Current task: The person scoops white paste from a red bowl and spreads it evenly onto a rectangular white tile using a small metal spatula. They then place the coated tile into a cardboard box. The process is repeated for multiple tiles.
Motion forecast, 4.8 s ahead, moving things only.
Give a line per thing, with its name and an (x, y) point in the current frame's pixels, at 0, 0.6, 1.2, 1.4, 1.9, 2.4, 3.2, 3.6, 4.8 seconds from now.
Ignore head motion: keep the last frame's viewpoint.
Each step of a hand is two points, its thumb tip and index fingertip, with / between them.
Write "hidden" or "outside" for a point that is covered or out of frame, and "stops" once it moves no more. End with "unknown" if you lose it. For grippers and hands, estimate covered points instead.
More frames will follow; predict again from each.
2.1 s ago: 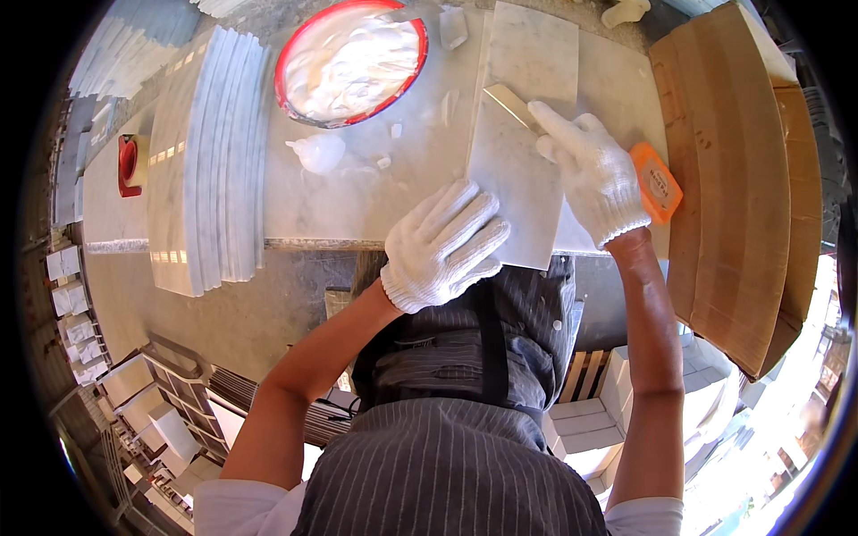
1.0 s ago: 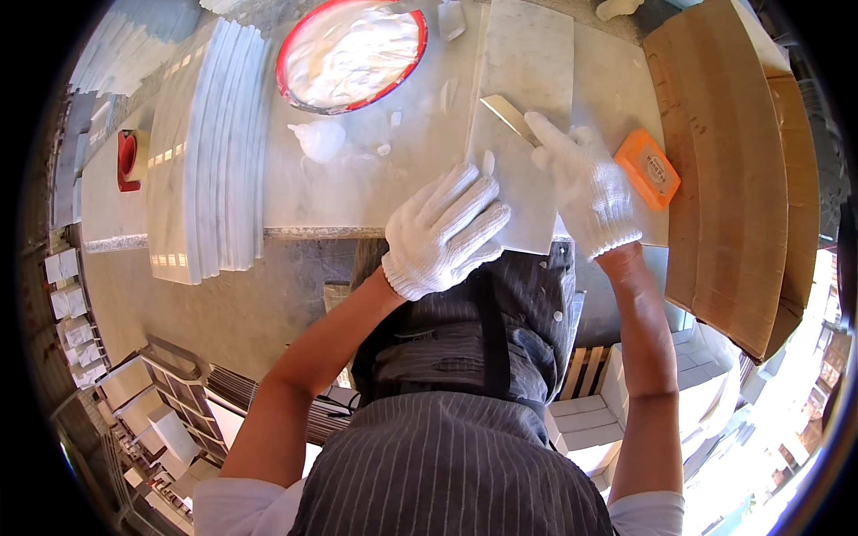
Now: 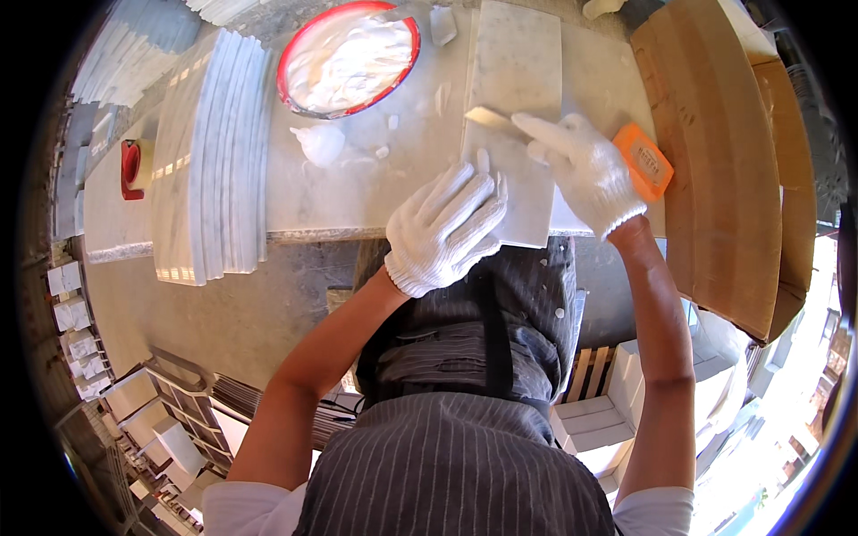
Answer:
small metal spatula: (500, 123) (500, 125) (498, 151) (555, 125) (594, 113) (596, 114) (602, 118) (606, 120) (607, 125)
small whitish cloth pad: (442, 24) (442, 24) (442, 24) (442, 24) hidden hidden (541, 127) (527, 98) hidden
left hand: (491, 242)/(502, 203) (496, 241)/(503, 197) (497, 237)/(502, 202) (480, 229)/(489, 199) (456, 47)/(464, 15) (461, 21)/(479, 11) (489, 139)/(511, 123) (491, 120)/(510, 119) (521, 70)/(529, 70)
right hand: (546, 149)/(526, 120) (544, 149)/(528, 124) (548, 176)/(525, 144) (581, 164)/(575, 137) (593, 168)/(605, 131) (594, 170)/(609, 129) (598, 164)/(610, 130) (598, 162)/(615, 132) (604, 170)/(618, 139)

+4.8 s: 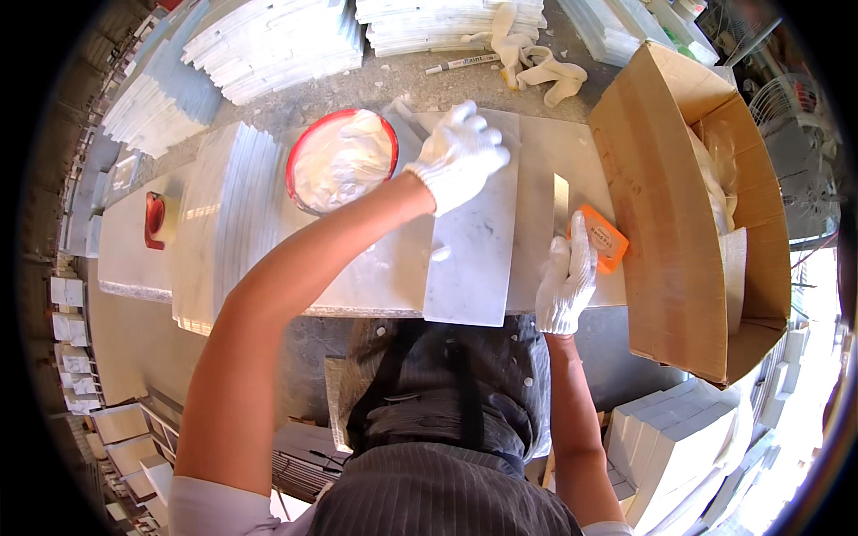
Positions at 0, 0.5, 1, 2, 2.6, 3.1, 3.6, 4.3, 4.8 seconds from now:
small metal spatula: (562, 206) (553, 204) (579, 205) (573, 207) (570, 209) (570, 203) (570, 201) (571, 207) (579, 211)
small metal spatula: (412, 121) (412, 121) (412, 121) (412, 121) (422, 121) (384, 109) (363, 131) (366, 121) (366, 121)
small whitish cloth pad: hidden (492, 119) (523, 201) (556, 193) stops
left hand: (484, 165)/(491, 164) (478, 132)/(482, 130) (515, 206)/(518, 205) (386, 101)/(386, 96) (398, 113)/(416, 107) (390, 91)/(378, 89) (371, 112)/(358, 88) (512, 320)/(530, 265) (523, 182)/(508, 131)

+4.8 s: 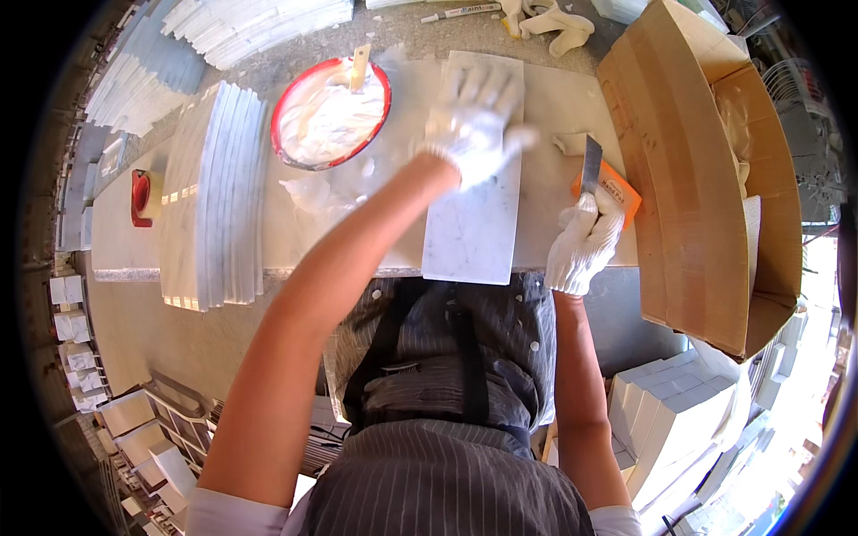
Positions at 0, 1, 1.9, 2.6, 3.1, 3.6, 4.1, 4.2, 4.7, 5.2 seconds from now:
white marble tile: (476, 181) (476, 181) (458, 172) (378, 244) (351, 289) (275, 244) (261, 258) (261, 256) (271, 236) (277, 221)
small metal spatula: (591, 167) (584, 210) (452, 283) (503, 299) (452, 296) (445, 226) (376, 119) (372, 117) (367, 115) (339, 143)
left hand: (532, 134)/(514, 81) (466, 219)/(457, 177) (437, 248)/(415, 233) (277, 194)/(280, 149) (190, 159)/(303, 128) (273, 277)/(282, 248) (240, 270)/(261, 235) (239, 268)/(261, 234) (247, 238)/(265, 209) (251, 216)/(269, 190)
right hand: (585, 202)/(587, 190) (572, 247)/(567, 231) (486, 294)/(485, 282) (566, 269)/(553, 262) (472, 325)/(468, 322) (457, 255)/(452, 241) (395, 126)/(398, 118) (389, 124)/(392, 116) (393, 120)/(392, 118) (372, 151)/(371, 137)

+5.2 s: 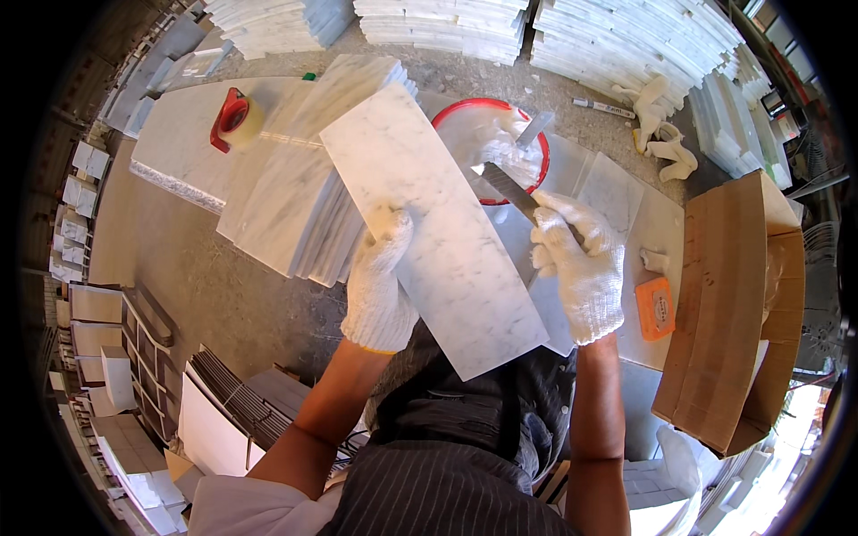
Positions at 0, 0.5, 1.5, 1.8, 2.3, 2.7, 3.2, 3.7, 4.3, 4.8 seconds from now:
white marble tile: (432, 233) (437, 224) (437, 226) (440, 228) (435, 231) (429, 233) (386, 258) (382, 270) stops
small metal spatula: (512, 192) (506, 185) (513, 194) (510, 179) (502, 193) (537, 176) (522, 168) stops
left hand: (401, 214)/(414, 194) (411, 204)/(421, 186) (413, 207)/(421, 186) (415, 210)/(422, 190) (408, 211)/(418, 192) (397, 218)/(408, 195) (348, 251)/(363, 228) (349, 263)/(366, 236) stops
right hand: (543, 216)/(538, 200) (537, 209)/(533, 195) (551, 213)/(541, 199) (542, 201)/(537, 187) (538, 215)/(533, 199) (563, 198)/(563, 183) (506, 226)/(516, 177) (481, 214)/(473, 182) (487, 252)/(517, 219) (453, 207)/(475, 203)

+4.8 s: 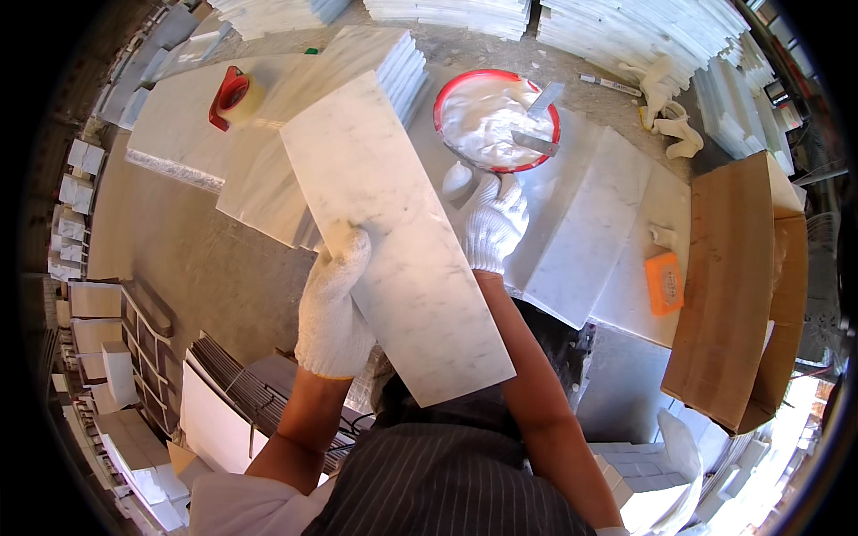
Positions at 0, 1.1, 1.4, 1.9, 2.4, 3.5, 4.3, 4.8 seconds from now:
white marble tile: (394, 239) (454, 237) (464, 241) (470, 246) (471, 246) (470, 244) (461, 240) (464, 236)
white plastic glue bottle: (459, 181) (591, 227) (588, 244) (575, 243) (577, 242) (621, 241) (676, 195) (679, 195)
left hand: (356, 233)/(377, 206) (433, 231)/(444, 212) (446, 230)/(455, 214) (451, 234)/(459, 217) (454, 231)/(462, 215) (445, 231)/(450, 215) (435, 228)/(442, 208) (438, 225)/(444, 204)
right hand: (464, 177)/(485, 174) (596, 246)/(605, 205) (596, 263)/(599, 225) (583, 256)/(589, 220) (580, 251)/(587, 218) (646, 265)/(615, 217) (662, 197)/(679, 193) (677, 206)/(708, 197)

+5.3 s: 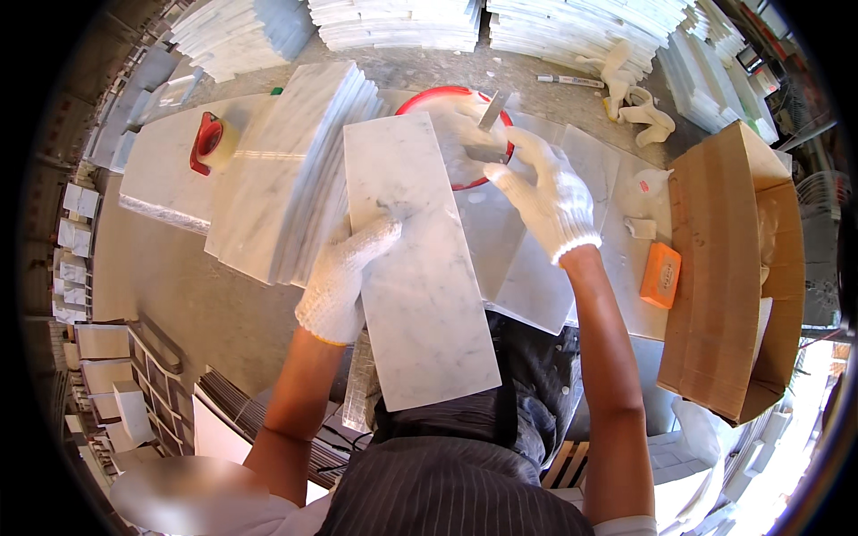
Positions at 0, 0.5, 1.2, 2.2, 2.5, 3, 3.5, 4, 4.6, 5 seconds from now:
white marble tile: (418, 257) (355, 199) (366, 155) (534, 330) (528, 332) stops
small metal spatula: (485, 154) (491, 149) (483, 137) (585, 303) (575, 303) (567, 307) (567, 302) (539, 338) (557, 308) (599, 298)
left hand: (393, 222)/(403, 203) (357, 146)/(371, 148) (382, 110)/(383, 109) (534, 318)/(534, 301) (518, 330)/(515, 321) (505, 373)/(508, 349) stops
right hand: (499, 172)/(517, 139) (501, 152)/(500, 144) (499, 151)/(501, 137) (601, 324)/(600, 308) (591, 325)/(590, 309) (589, 329)/(586, 311) (584, 328)/(585, 308) (568, 358)/(567, 337) (586, 334)/(576, 311) (606, 331)/(603, 306)

